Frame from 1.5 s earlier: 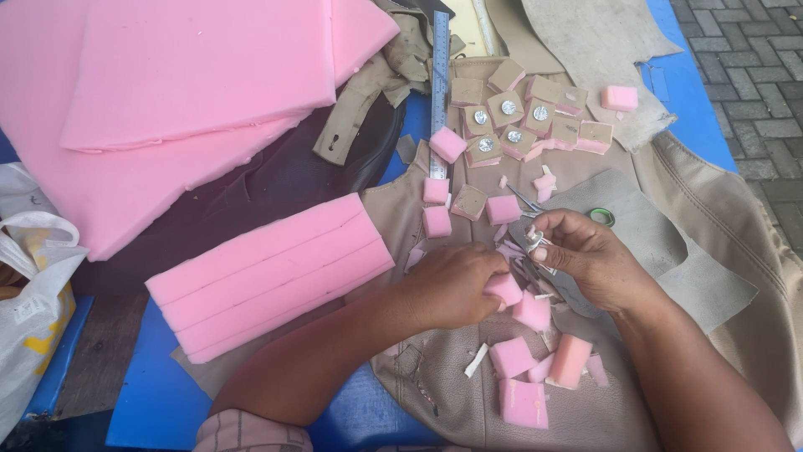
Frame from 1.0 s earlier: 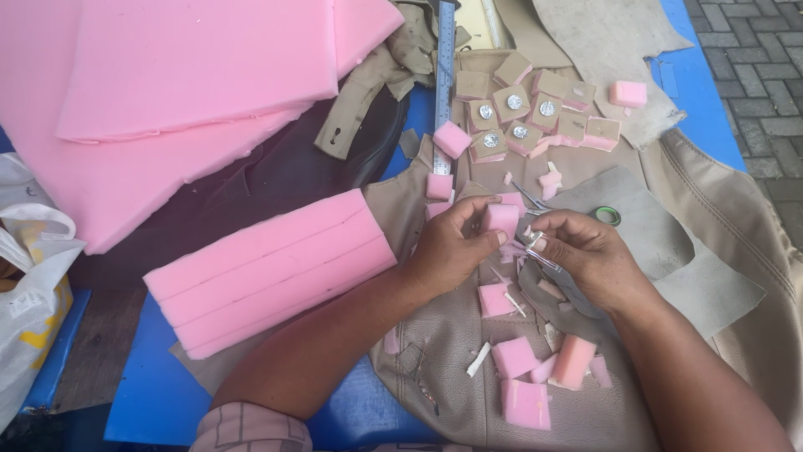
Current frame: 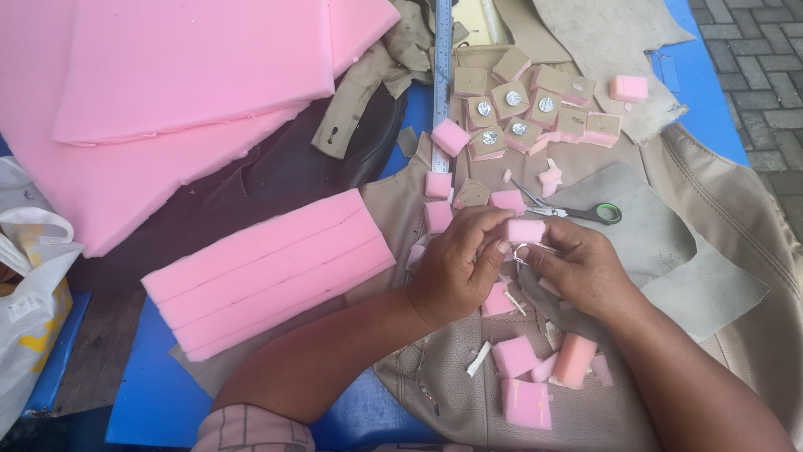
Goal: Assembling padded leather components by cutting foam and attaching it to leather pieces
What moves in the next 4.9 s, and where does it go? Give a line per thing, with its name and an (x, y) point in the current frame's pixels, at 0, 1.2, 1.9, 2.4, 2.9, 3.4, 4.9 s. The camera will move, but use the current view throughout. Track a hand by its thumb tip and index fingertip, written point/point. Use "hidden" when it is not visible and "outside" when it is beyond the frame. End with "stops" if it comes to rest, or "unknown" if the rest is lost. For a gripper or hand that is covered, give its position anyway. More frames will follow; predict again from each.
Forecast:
glue tube: (524, 252) (524, 244) (527, 239) (531, 244) (541, 243) (546, 238) (530, 233)
pink foam cube: (524, 231) (505, 213) (497, 205) (510, 224) (509, 231) (505, 228) hidden
left hand: (497, 237)/(509, 213) (493, 225)/(493, 204) (484, 225)/(482, 196) (505, 237)/(508, 209) (501, 235)/(509, 207) (497, 233)/(505, 205) (511, 245)/(513, 249)
right hand: (519, 250)/(516, 245) (517, 250)/(516, 241) (521, 233)/(519, 225) (525, 235)/(526, 235) (530, 228)/(530, 231) (541, 225)/(539, 227) (539, 231)/(535, 239)

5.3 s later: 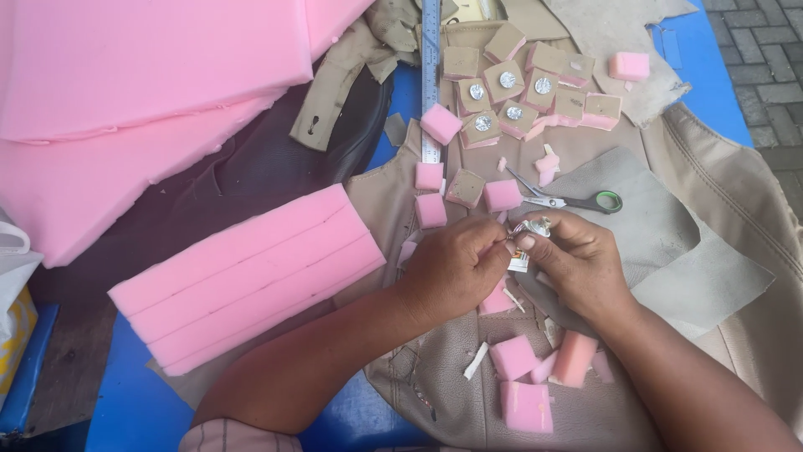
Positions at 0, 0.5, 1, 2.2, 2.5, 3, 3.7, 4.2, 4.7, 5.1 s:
glue tube: (524, 247) (537, 266) (528, 283) (548, 279) (554, 294) (564, 300) (560, 307) (558, 306) (554, 315) (556, 314)
pink foam cube: hidden (497, 251) hidden (512, 250) (514, 231) (518, 232) (511, 233) (509, 229) (527, 253) (518, 242)
left hand: (502, 239)/(498, 245) (515, 249)/(512, 230) (521, 257)/(526, 247) (492, 261)/(534, 221) (509, 245)/(521, 194) (512, 247)/(527, 206) (495, 233)/(517, 192) (496, 231)/(516, 193) (515, 267)/(537, 229) (505, 254)/(525, 212)
right hand: (517, 239)/(516, 239) (531, 240)/(537, 267) (534, 277)/(552, 279) (567, 269)/(576, 271) (546, 258)/(548, 242) (546, 262)/(549, 254) (525, 275)/(527, 264) (538, 269)/(531, 260) (547, 275)/(545, 264) (547, 270)/(550, 262)

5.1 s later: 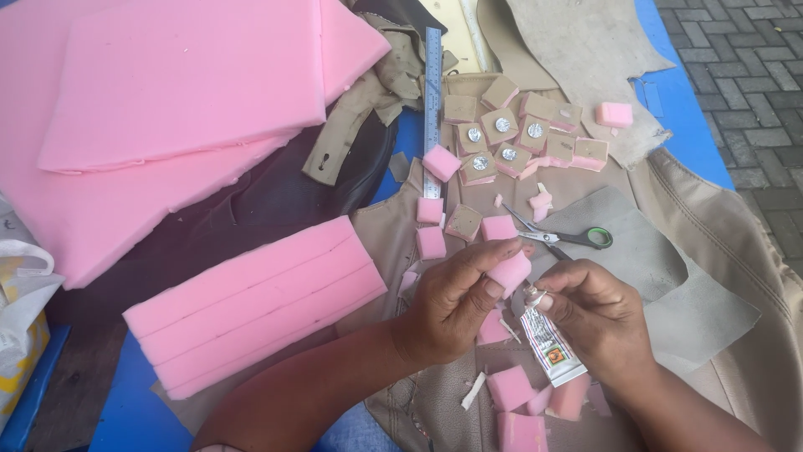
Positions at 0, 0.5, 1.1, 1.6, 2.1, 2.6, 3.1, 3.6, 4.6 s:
glue tube: (550, 343) (537, 315) (525, 315) (516, 315) stops
pink foam cube: (509, 272) (483, 242) (489, 258) (501, 263) (507, 270) (505, 267) (507, 269) (507, 276) (504, 263)
small tan leather square: hidden hidden hidden (525, 288) (518, 285) (510, 282) (511, 278) (511, 281) (504, 253)
left hand: (498, 283)/(516, 244) (462, 229)/(480, 205) (469, 244)/(489, 222) (487, 249)/(499, 237) (494, 257)/(502, 252) (493, 254)/(502, 244) (494, 256)/(504, 245) (513, 282)/(512, 246) (494, 251)/(495, 235)
right hand: (540, 300)/(542, 293) (527, 285)/(533, 279) (492, 286)/(490, 276) (544, 285)/(532, 274) (535, 286)/(534, 283) (523, 285)/(524, 276) (525, 272)/(526, 266) (553, 253)/(545, 240) (512, 275)/(527, 265)

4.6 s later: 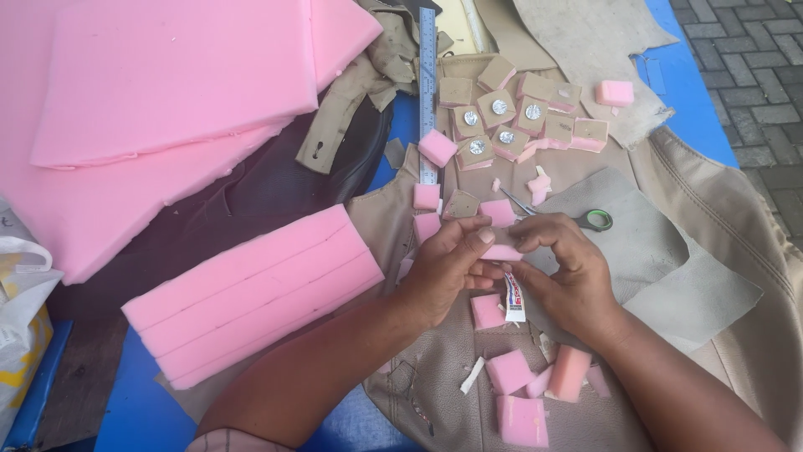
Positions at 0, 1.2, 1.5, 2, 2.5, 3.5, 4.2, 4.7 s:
pink foam cube: (501, 247) (578, 159) stops
small tan leather square: (501, 237) (568, 171) (584, 156) stops
pink foam cube: (497, 212) (497, 212) (497, 212) (497, 212) (497, 212) (497, 212) (481, 265) (495, 269)
pink foam cube: (427, 226) (427, 226) (427, 226) (427, 226) hidden hidden hidden (457, 259)
leather-topped foam cube: (460, 206) (460, 206) (460, 206) (460, 206) (490, 189) (544, 158) stops
left hand: (490, 236)/(491, 220) (485, 247)/(495, 233) (479, 246)/(496, 239) (497, 260)/(509, 248) (449, 204)/(461, 192) (449, 219)/(456, 203) (455, 263)/(460, 240) (464, 266)/(468, 247)
right hand: (508, 260)/(523, 249) (575, 193)/(593, 165) (608, 171)/(605, 166) (528, 178)/(543, 144) (526, 259)/(503, 248) (539, 169)/(558, 153) (483, 277)/(472, 239) (511, 327)/(488, 283)

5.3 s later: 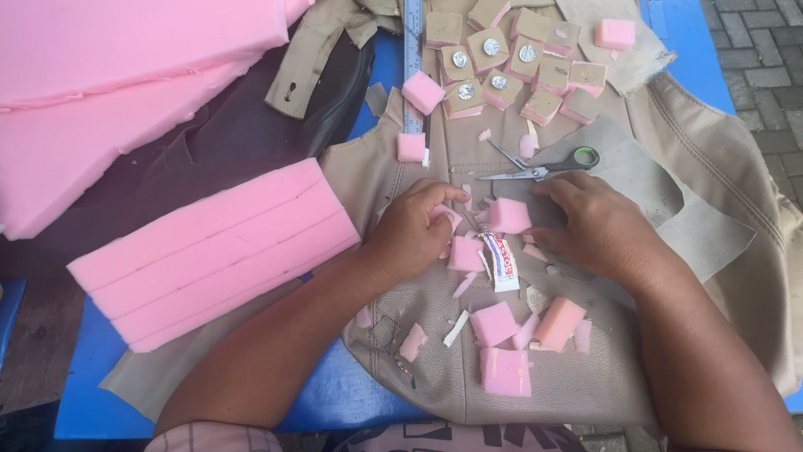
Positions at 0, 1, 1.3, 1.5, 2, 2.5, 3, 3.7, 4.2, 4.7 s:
green and black scissors: (540, 172) (545, 181) (557, 151) (543, 156) (510, 194) (493, 190) (505, 185) (532, 150) (519, 177) (523, 182)
pink foam cube: (423, 92) (423, 92) (423, 92) (423, 92) (423, 92) (423, 92) (423, 92) (436, 100) (494, 235) (486, 215)
left hand: (439, 221)/(464, 199) (449, 205)/(463, 165) (506, 169)/(479, 137) (527, 169)/(527, 157) (478, 162)/(506, 186) (489, 181)/(491, 181) (510, 169)/(510, 168) (426, 116)/(434, 83) (499, 204)/(498, 220) (500, 225)/(492, 210)
right hand: (537, 241)/(535, 191) (567, 203)/(567, 193) (577, 178)/(585, 160) (560, 185)/(569, 169) (506, 211)/(501, 173) (527, 196)/(521, 178) (517, 221)/(514, 214) (513, 195)/(522, 192) (505, 223)/(496, 218) (514, 233)/(509, 236)

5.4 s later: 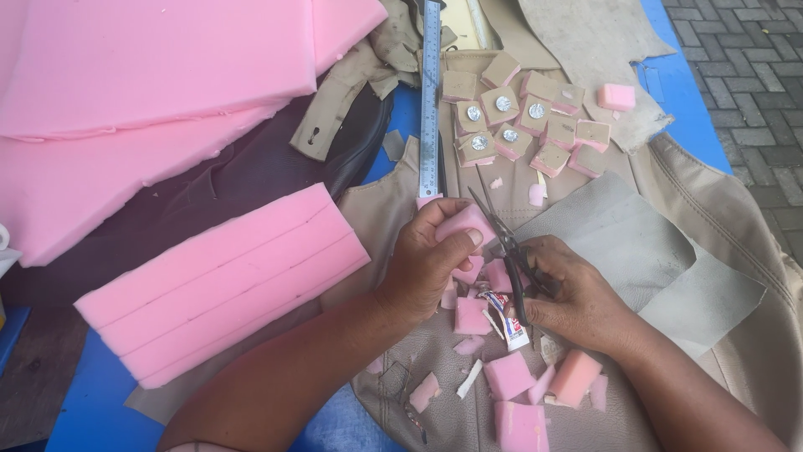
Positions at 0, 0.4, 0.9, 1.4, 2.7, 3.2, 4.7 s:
pink foam cube: (465, 230) (462, 228) (459, 225) (451, 223) (457, 235) (454, 223) (500, 297)
left hand: (476, 236)/(471, 212) (470, 235)/(466, 211) (464, 231)/(466, 213) (457, 221)/(460, 211) (456, 237)/(465, 224) (467, 225)/(463, 211) (498, 307)/(516, 286)
right hand: (502, 303)/(515, 279) (508, 310)/(524, 282) (522, 328)/(537, 295) (525, 313)/(543, 300) (519, 312)/(554, 300) (528, 310)/(547, 296) (508, 325)/(538, 304)

